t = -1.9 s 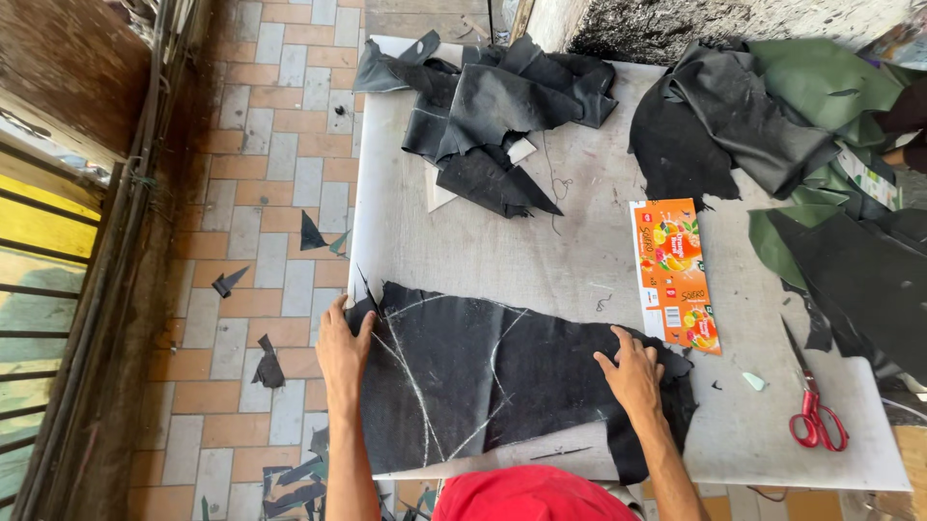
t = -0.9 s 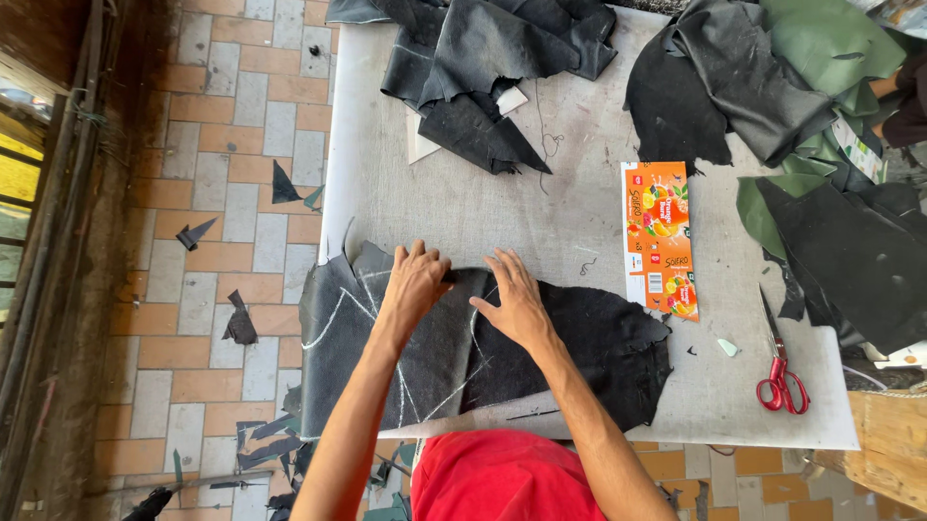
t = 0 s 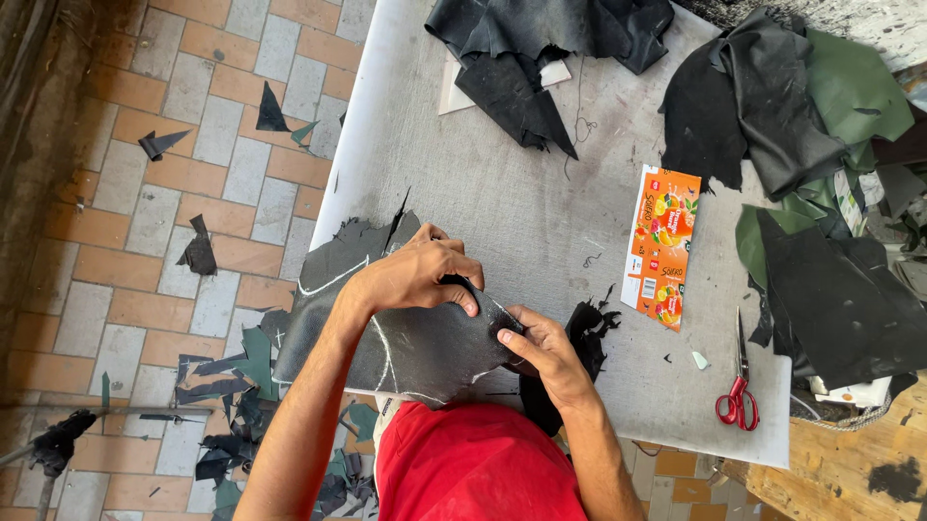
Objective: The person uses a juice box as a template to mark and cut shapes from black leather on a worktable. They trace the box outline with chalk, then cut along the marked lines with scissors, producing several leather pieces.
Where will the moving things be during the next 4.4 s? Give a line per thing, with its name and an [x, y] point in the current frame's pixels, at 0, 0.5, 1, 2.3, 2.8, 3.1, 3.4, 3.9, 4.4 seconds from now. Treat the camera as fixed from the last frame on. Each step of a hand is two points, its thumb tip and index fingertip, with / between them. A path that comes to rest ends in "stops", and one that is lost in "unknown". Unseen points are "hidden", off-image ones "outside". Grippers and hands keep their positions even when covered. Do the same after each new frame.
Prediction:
black leather piece with chalk lines: [442, 340] [461, 340] [533, 298] [549, 323] [575, 330] stops
flattened orange juice box: [660, 245] [660, 245] [660, 245] [660, 245] [665, 237] [617, 229] [494, 325] [495, 317] [487, 320]
left hand: [477, 316]/[474, 295] [379, 252]/[380, 236] [498, 186]/[524, 143] [231, 296]/[207, 307] [335, 306]/[330, 273] [480, 351]/[479, 316] [381, 309]/[386, 293] [430, 361]/[419, 331] [410, 365]/[404, 332]
right hand: [502, 336]/[487, 321] [546, 354]/[550, 328] [691, 384]/[701, 354] [614, 257]/[683, 245] [664, 258]/[703, 244] [663, 284]/[674, 264] [538, 306]/[535, 277] [537, 339]/[573, 308] [553, 333]/[567, 319]

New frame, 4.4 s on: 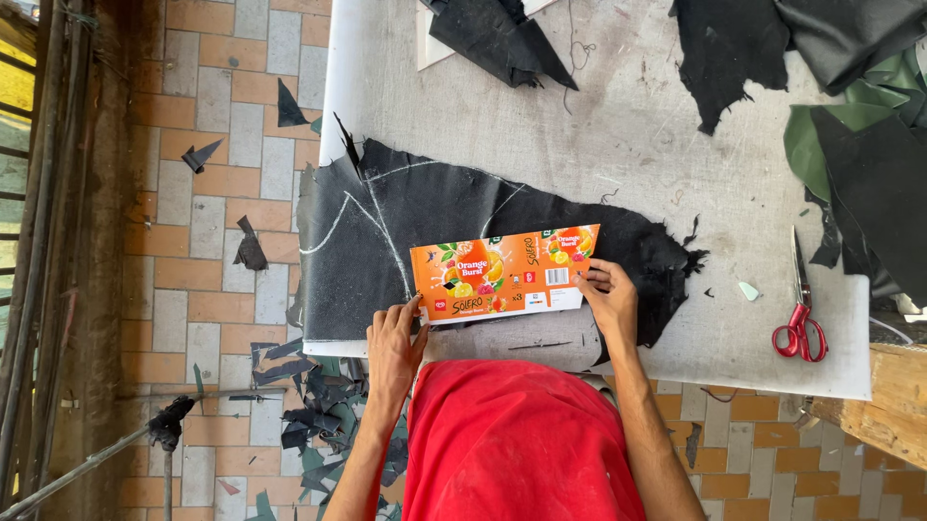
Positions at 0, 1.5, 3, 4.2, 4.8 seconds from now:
black leather piece with chalk lines: [481, 224] [481, 224] [481, 224] [512, 231] [525, 232]
flattened orange juice box: [501, 275] [500, 276] [457, 235] [485, 237] [489, 183]
left hand: [425, 326]/[414, 294] [430, 322]/[442, 284] [382, 193]/[369, 162] [366, 189]/[365, 163] [435, 264]/[420, 231]
right hand: [574, 281]/[588, 265] [574, 278]/[589, 263] [517, 299]/[536, 279] [559, 288]/[568, 272] [558, 297]/[562, 279]

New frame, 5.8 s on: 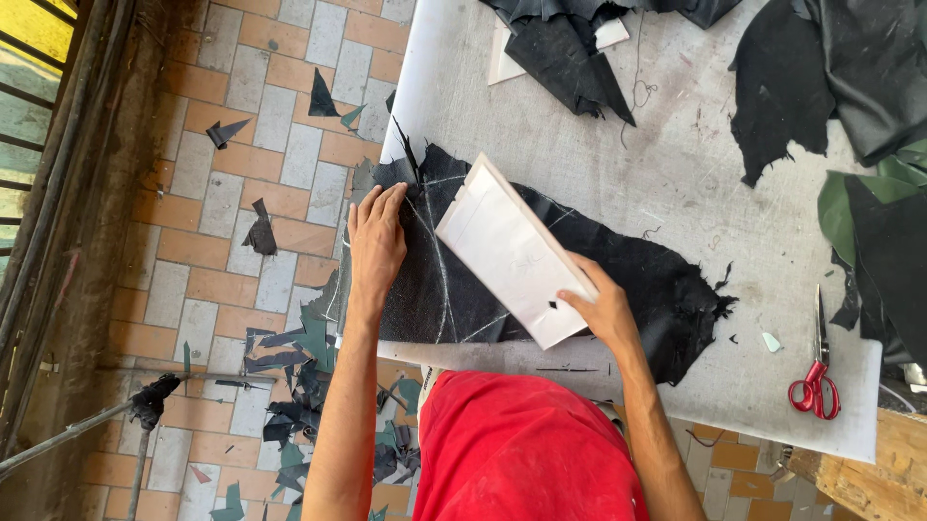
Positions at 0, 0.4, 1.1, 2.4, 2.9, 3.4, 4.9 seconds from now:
flattened orange juice box: [514, 252] [509, 248] [491, 246] [488, 257] [503, 252] stops
left hand: [392, 222]/[404, 186] [404, 218]/[411, 187] [435, 206]/[403, 182] [433, 211]/[402, 182] [429, 223]/[398, 182] [429, 219]/[397, 182] [493, 244]/[467, 199]
right hand: [561, 291]/[572, 251] [532, 335]/[498, 290] [511, 329]/[486, 284] [537, 320]/[567, 290] [568, 295]/[576, 273] [573, 292]/[578, 274] [744, 335]/[760, 318]

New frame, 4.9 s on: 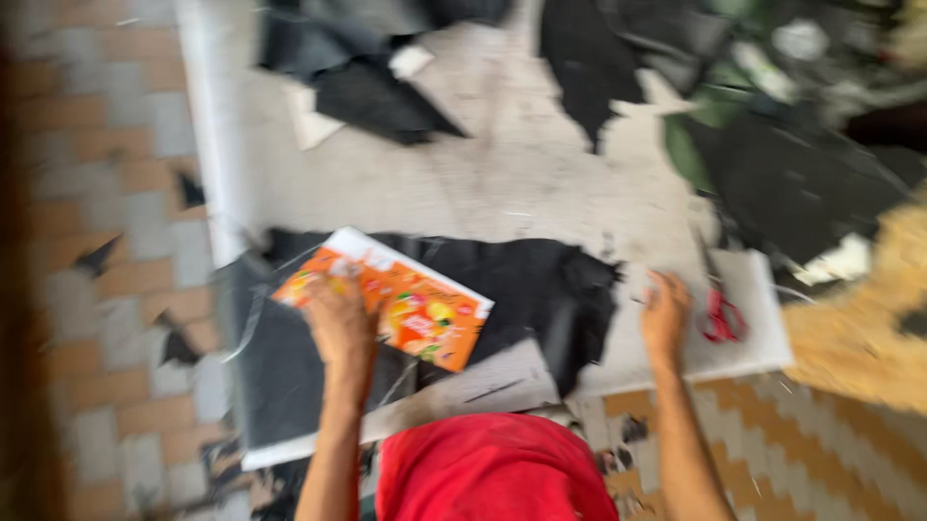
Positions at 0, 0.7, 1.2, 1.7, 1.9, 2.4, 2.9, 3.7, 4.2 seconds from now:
pale tailor's chalk: hidden [411, 233] [225, 296] [336, 204] [327, 221] [383, 249] [485, 314] [485, 330] [488, 329]
left hand: [385, 293]/[341, 261] [408, 308]/[348, 257] [389, 304]/[360, 271] [386, 299]/[351, 256] [402, 304]/[368, 248] [400, 307]/[368, 247] [411, 314]/[371, 252] [411, 319]/[374, 255] [417, 318]/[376, 257]
right hand: [647, 288]/[653, 269] [447, 229]/[441, 221] [276, 286]/[262, 281] [375, 201]/[362, 194] [358, 220]/[349, 209] [404, 250]/[398, 238] [500, 316]/[495, 305] [497, 329]/[489, 318] [500, 328]/[492, 317]

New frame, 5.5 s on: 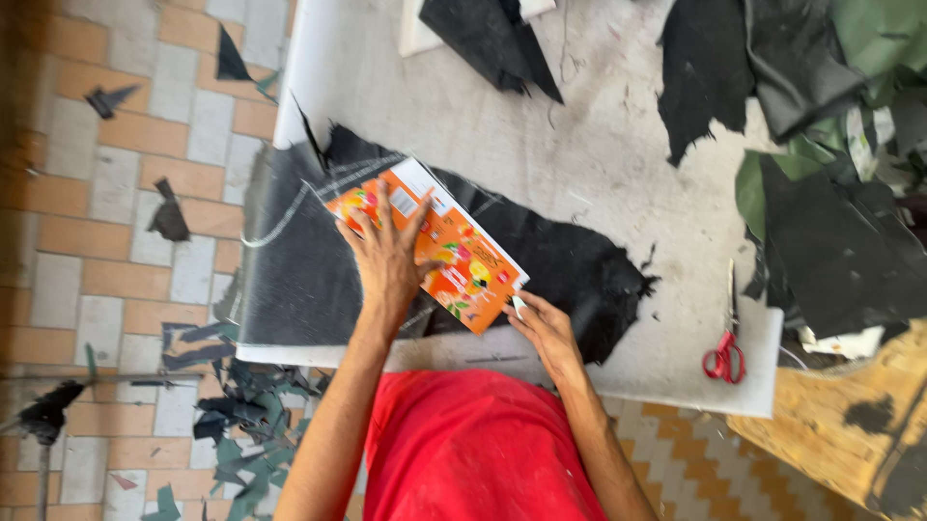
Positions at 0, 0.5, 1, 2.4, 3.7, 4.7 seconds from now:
pale tailor's chalk: [519, 305] [523, 302] [522, 301] [454, 192] [416, 154] [370, 154]
left hand: [447, 272]/[430, 197] [447, 271]/[430, 197] [450, 269]/[429, 199] [450, 264]/[448, 201] [458, 259]/[452, 195] [454, 253]/[445, 201]
right hand: [523, 307]/[516, 295] [526, 306]/[521, 292] [526, 304]/[520, 291] [455, 198]/[454, 182] [421, 155]/[412, 144] [380, 167]/[380, 151]

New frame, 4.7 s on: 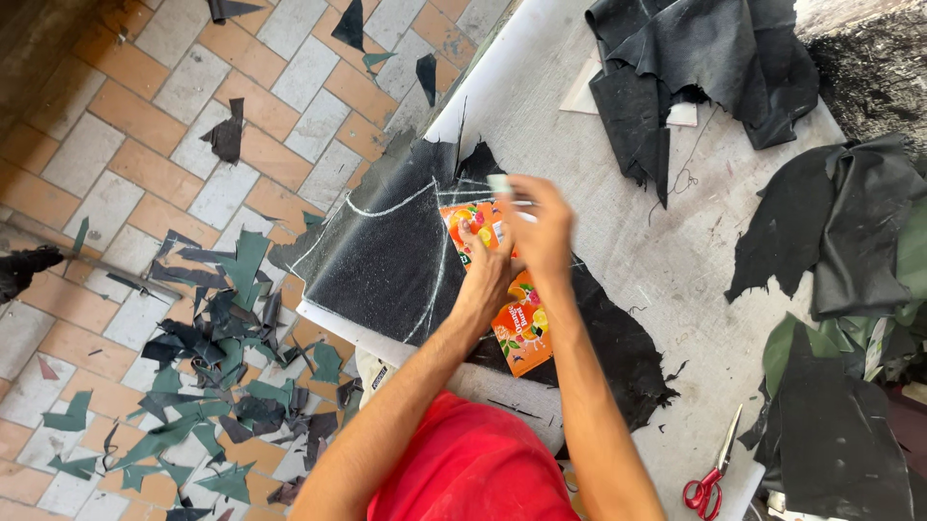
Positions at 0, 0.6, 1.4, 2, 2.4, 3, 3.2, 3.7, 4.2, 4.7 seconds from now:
pale tailor's chalk: [500, 185] [459, 261] [479, 309] [494, 342] [532, 406] [595, 395] [615, 391] [663, 382] [614, 385] hidden
left hand: [515, 298]/[526, 248] [484, 216]/[508, 225] [491, 213]/[507, 219] [488, 215]/[500, 220] [466, 218]/[495, 211] [483, 291]/[510, 222] [478, 287]/[505, 215] [481, 286]/[501, 238] [505, 371]/[532, 314] [523, 345]/[521, 308]
right hand: [504, 200]/[510, 186] [455, 265]/[463, 257] [438, 224]/[446, 219] [491, 350]/[500, 345] [531, 413]/[536, 401] [525, 386]/[519, 376] [549, 363]/[541, 358] [663, 388]/[667, 380] [612, 391]/[617, 386] [561, 352]/[558, 348]

